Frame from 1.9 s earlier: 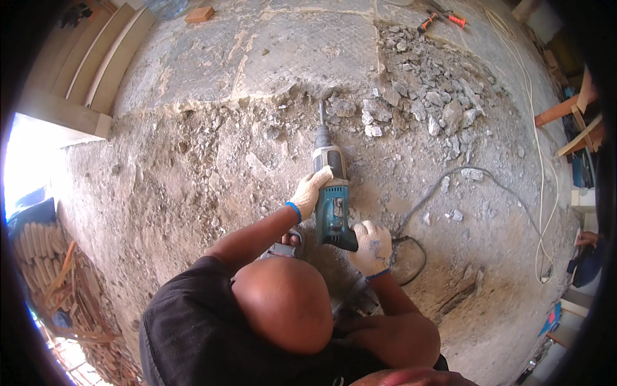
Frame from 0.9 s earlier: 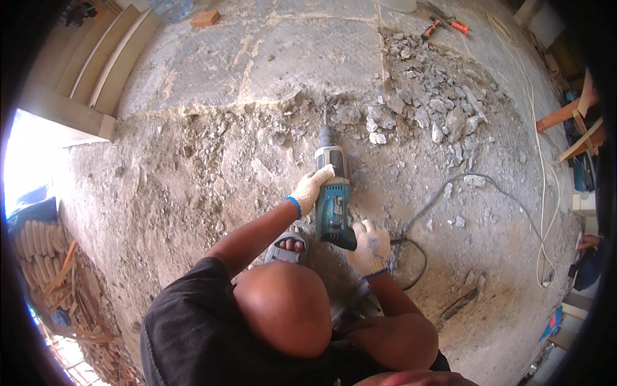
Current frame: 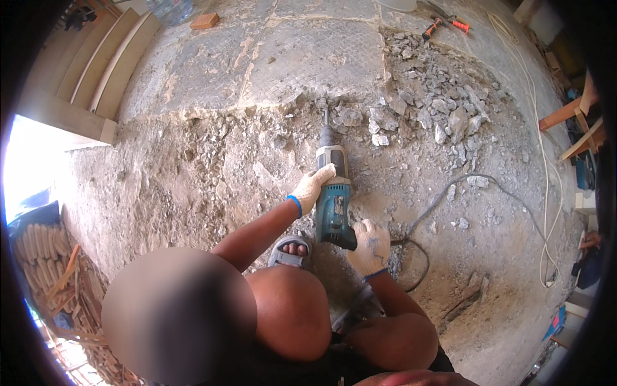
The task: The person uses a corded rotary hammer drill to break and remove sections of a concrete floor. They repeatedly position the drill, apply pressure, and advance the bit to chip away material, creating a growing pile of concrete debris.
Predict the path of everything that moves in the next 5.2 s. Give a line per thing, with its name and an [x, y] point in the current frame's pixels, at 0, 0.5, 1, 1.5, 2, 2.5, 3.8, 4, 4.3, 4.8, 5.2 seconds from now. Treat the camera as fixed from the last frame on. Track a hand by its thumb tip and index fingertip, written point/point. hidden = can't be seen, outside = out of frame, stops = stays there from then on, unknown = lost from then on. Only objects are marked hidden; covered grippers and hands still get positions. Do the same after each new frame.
teal corded rotary hammer drill: [334, 189] [343, 212] [334, 195] [363, 215] [345, 219] [338, 184] [285, 69] [279, 34] [314, 12] [320, 17] [321, 19]
left hand: [331, 168]/[337, 172] [345, 193]/[343, 193] [335, 175]/[333, 178] [370, 197]/[363, 197] [344, 197]/[340, 203] [315, 159]/[320, 179] [286, 67]/[268, 86] [276, 28]/[252, 48] [304, 4]/[286, 17] [318, 17]/[312, 22] [323, 19]/[313, 24]
right hand: [350, 237]/[354, 232] [357, 264]/[359, 251] [358, 247]/[358, 232] [371, 267]/[378, 255] [369, 278]/[370, 258] [370, 255]/[371, 229] [222, 74]/[242, 75] [212, 23]/[238, 29] outside/[269, 3] outside/[282, 1] outside/[282, 5]

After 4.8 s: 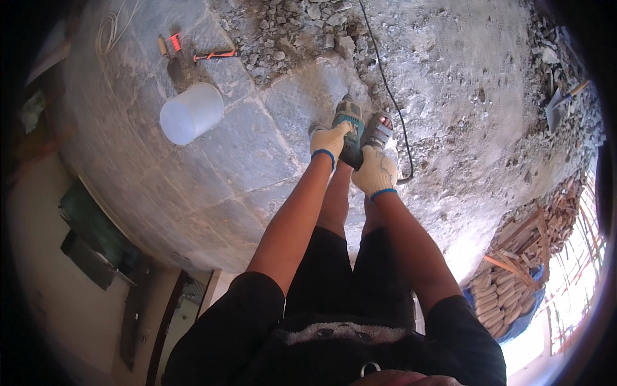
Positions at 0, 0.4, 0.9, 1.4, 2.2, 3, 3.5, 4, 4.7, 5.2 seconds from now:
teal corded rotary hammer drill: [349, 125] [348, 124] [350, 121] [353, 114] [370, 118] [335, 102] [328, 100] [329, 100] [331, 102] [340, 96]
left hand: [345, 128]/[336, 132] [344, 123]/[337, 130] [345, 120]/[338, 127] [345, 111]/[339, 120] [361, 122]/[361, 126] [339, 88]/[346, 99] [328, 89]/[335, 97] [329, 89]/[335, 97] [329, 92]/[335, 99] [338, 83]/[346, 88]
right hand: [358, 166]/[364, 153] [358, 163]/[362, 153] [360, 160]/[365, 151] [360, 150]/[365, 140] [388, 157]/[390, 147] [347, 142]/[353, 131] [337, 141]/[341, 132] [338, 139]/[341, 131] [340, 142]/[343, 132] [350, 130]/[355, 121]

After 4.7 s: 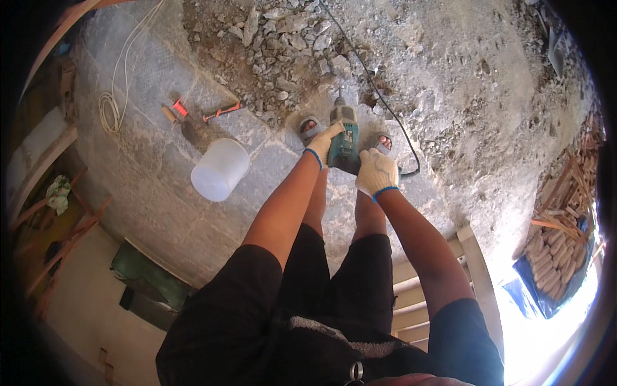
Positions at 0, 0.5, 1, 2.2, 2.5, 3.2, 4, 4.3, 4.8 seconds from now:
teal corded rotary hammer drill: [344, 132] [351, 125] [386, 130] [342, 144] [342, 142] [341, 140] stops
left hand: [339, 122]/[348, 126] [345, 112]/[354, 113] [383, 117]/[390, 123] [333, 135]/[345, 137] [332, 134]/[344, 135] [332, 132]/[343, 133] [335, 124]/[344, 125] [333, 127]/[342, 128] [334, 121]/[346, 126]
right hand: [364, 170]/[363, 159] [370, 156]/[372, 145] [405, 174]/[405, 157] [366, 175]/[366, 167] [365, 174]/[365, 166] [366, 172]/[364, 161] [370, 165]/[367, 155] [371, 167]/[365, 157] [368, 168]/[361, 155]

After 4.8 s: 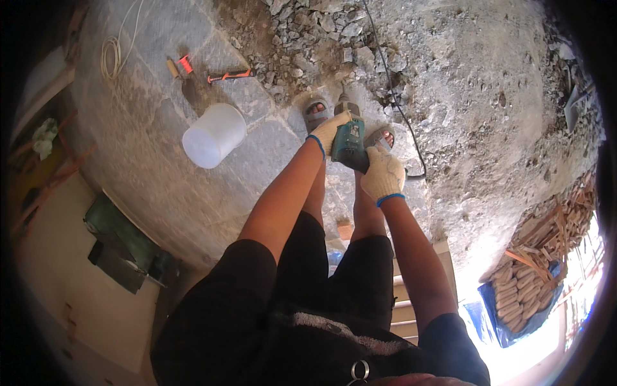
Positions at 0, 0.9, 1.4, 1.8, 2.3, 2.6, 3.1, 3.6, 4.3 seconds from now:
teal corded rotary hammer drill: [349, 129] [352, 131] [347, 128] [355, 119] [354, 121] [360, 120] [357, 118] [354, 117] [381, 116]
left hand: [346, 112]/[357, 120] [352, 110]/[362, 120] [344, 107]/[355, 116] [349, 100]/[359, 102] [347, 104]/[356, 106] [351, 104]/[363, 107] [348, 100]/[359, 104] [348, 98]/[359, 104] [377, 97]/[385, 105]
right hand: [372, 167]/[368, 153] [373, 170]/[372, 156] [367, 168]/[366, 156] [370, 160]/[375, 145] [370, 161]/[373, 149] [376, 156]/[380, 141] [377, 156]/[379, 141] [372, 157]/[373, 141] [395, 161]/[400, 145]

